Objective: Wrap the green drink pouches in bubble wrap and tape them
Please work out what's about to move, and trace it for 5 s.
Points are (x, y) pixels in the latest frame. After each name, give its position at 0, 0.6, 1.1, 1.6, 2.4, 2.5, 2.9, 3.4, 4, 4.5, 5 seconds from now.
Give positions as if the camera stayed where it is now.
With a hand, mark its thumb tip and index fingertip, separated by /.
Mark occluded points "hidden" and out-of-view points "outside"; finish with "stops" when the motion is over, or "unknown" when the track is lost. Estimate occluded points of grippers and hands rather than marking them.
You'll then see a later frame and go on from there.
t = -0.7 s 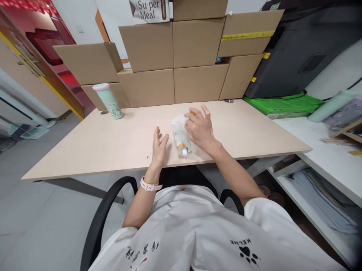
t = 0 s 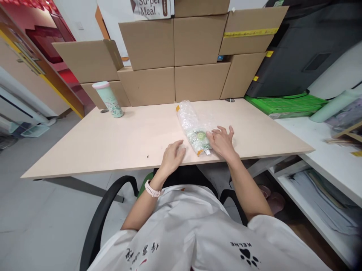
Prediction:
green drink pouch: (200, 140) (169, 144) (180, 144) (156, 152) (186, 147) (185, 147) (182, 148) (183, 145) (193, 149) (202, 150) (203, 150)
clear bubble wrap sheet: (197, 129) (189, 136) (197, 136) (188, 139) (219, 138) (218, 138) (217, 137) (220, 136) (217, 132) stops
left hand: (184, 149)/(186, 140) (155, 146)/(154, 139) (191, 159)/(189, 149) (140, 157)/(130, 146) (174, 167)/(172, 159) (174, 167)/(172, 159) (171, 168)/(172, 160) (170, 154)/(167, 146) (192, 150)/(192, 134) (226, 138)/(215, 143) (218, 135)/(214, 135)
right hand: (207, 132)/(204, 138) (184, 142)/(180, 144) (204, 144)/(201, 145) (168, 152)/(163, 147) (187, 167)/(182, 153) (183, 164)/(180, 152) (177, 170)/(176, 156) (185, 161)/(179, 154) (195, 155)/(195, 152) (214, 151)/(216, 159) (217, 150)/(214, 152)

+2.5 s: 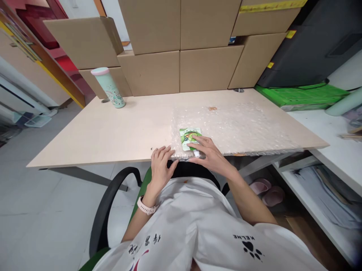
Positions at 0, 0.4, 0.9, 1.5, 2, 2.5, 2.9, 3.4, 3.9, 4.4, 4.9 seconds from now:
green drink pouch: (191, 140) (188, 140) (189, 138) (199, 142) (208, 143) (209, 143) (185, 141) (201, 136) (208, 135) (207, 134) (203, 137)
clear bubble wrap sheet: (227, 131) (226, 130) (229, 129) (225, 125) (228, 126) (226, 126) (209, 129) (212, 124) (214, 124) (215, 123) (208, 125)
left hand: (179, 160)/(177, 152) (175, 161)/(177, 153) (175, 146)/(171, 139) (199, 144)/(200, 126) (234, 132)/(223, 136) (227, 128)/(222, 128) (179, 151)/(173, 140) (205, 153)/(204, 128) (215, 149)/(223, 134) (217, 146)/(217, 133) (210, 149)/(201, 132)
right hand: (189, 158)/(185, 145) (182, 163)/(181, 149) (190, 154)/(184, 147) (201, 148)/(201, 146) (221, 144)/(223, 153) (224, 143)/(221, 145) (201, 147)/(194, 151) (201, 145)/(198, 147) (221, 147)/(215, 143) (222, 147)/(216, 138) (207, 151)/(204, 145)

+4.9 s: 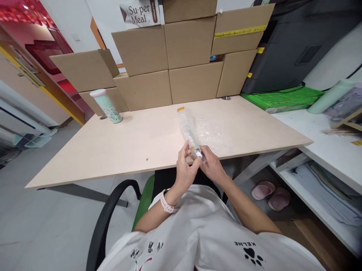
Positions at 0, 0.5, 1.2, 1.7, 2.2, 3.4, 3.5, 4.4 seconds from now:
green drink pouch: (193, 145) (206, 140) (204, 142) (201, 144) (202, 146) (192, 145) (190, 143) hidden
clear bubble wrap sheet: (198, 133) (202, 131) (202, 134) (199, 135) (201, 136) (192, 148) (190, 145) (188, 144)
left hand: (200, 156)/(191, 140) (218, 155)/(217, 143) (211, 160)/(216, 153) (210, 168)/(215, 150) (206, 162)/(213, 156) (188, 142)/(188, 134) (189, 141)/(182, 130) (195, 143)/(192, 131)
right hand: (199, 158)/(196, 153) (216, 159)/(214, 156) (220, 149)/(223, 153) (216, 151)/(218, 150) (217, 154)/(219, 154) (196, 144)/(198, 140) (192, 142)/(197, 135) (192, 140)/(186, 132)

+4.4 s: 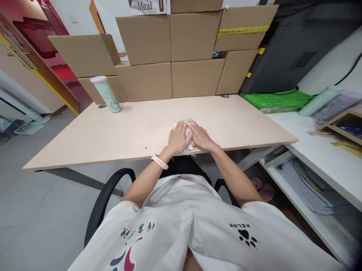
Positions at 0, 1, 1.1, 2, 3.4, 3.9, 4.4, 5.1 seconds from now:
green drink pouch: hidden (183, 132) (185, 133) hidden (179, 136) (178, 136) (178, 138) (173, 144)
clear bubble wrap sheet: (186, 134) (188, 118) (188, 119) (192, 118) (213, 127) (213, 127) (213, 127) (204, 130)
left hand: (194, 133)/(191, 122) (171, 128)/(171, 119) (178, 130)/(180, 121) (187, 132)/(185, 130) (174, 153)/(171, 141) (174, 155)/(172, 148) (169, 153)/(170, 153) (163, 155)/(164, 154)
right hand: (190, 131)/(185, 123) (192, 119)/(195, 109) (195, 124)/(201, 112) (201, 128)/(197, 130) (184, 147)/(181, 137) (177, 147)/(176, 138) (177, 154)/(173, 145) (173, 166)/(172, 156)

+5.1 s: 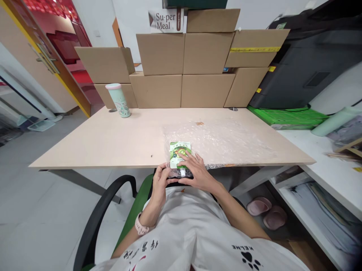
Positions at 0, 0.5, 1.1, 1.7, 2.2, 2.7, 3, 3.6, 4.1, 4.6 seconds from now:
green drink pouch: (180, 155) (180, 156) (201, 149) (201, 150) (202, 150) (196, 147) (196, 152) (195, 153) (204, 155) (205, 159)
clear bubble wrap sheet: (214, 145) (214, 145) (223, 141) (223, 142) (223, 142) (206, 144) (203, 143) (204, 142) (197, 145) (198, 147)
left hand: (169, 167)/(170, 165) (170, 169)/(170, 164) (212, 164)/(216, 152) (230, 158)/(225, 160) (216, 155)/(218, 150) (192, 167)/(192, 152) (193, 170)/(202, 157) (192, 166)/(198, 152) (211, 166)/(213, 152) (206, 167)/(208, 162)
right hand: (178, 180)/(177, 168) (181, 175)/(180, 169) (204, 162)/(202, 155) (219, 161)/(218, 172) (209, 170)/(211, 157) (202, 159)/(198, 158) (208, 169)/(209, 167) (208, 165)/(202, 154) (213, 159)/(213, 171) (226, 174)/(214, 164)

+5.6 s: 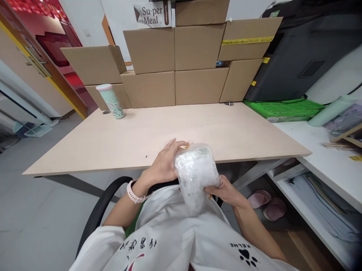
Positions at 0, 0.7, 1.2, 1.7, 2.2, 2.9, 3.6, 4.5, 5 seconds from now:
green drink pouch: (197, 170) (183, 148) (182, 147) (182, 147) (184, 137) (176, 141) (175, 140) (173, 144) (173, 144)
clear bubble wrap sheet: (196, 175) (182, 151) (181, 152) (182, 150) (192, 134) (185, 131) (187, 132) (198, 138) (199, 138)
left hand: (185, 166)/(191, 141) (177, 140)/(166, 124) (184, 149)/(184, 135) (169, 148)/(171, 144) (168, 142)/(164, 133) (186, 153)/(187, 152) (192, 152)/(191, 152) (171, 161)/(164, 142) (154, 153)/(143, 141)
right hand: (203, 187)/(206, 191) (191, 152)/(195, 136) (184, 146)/(179, 136) (198, 139)/(191, 137) (194, 133)/(184, 126) (194, 147)/(188, 147) (196, 149)/(191, 146) (222, 141)/(218, 143) (178, 145)/(176, 138)

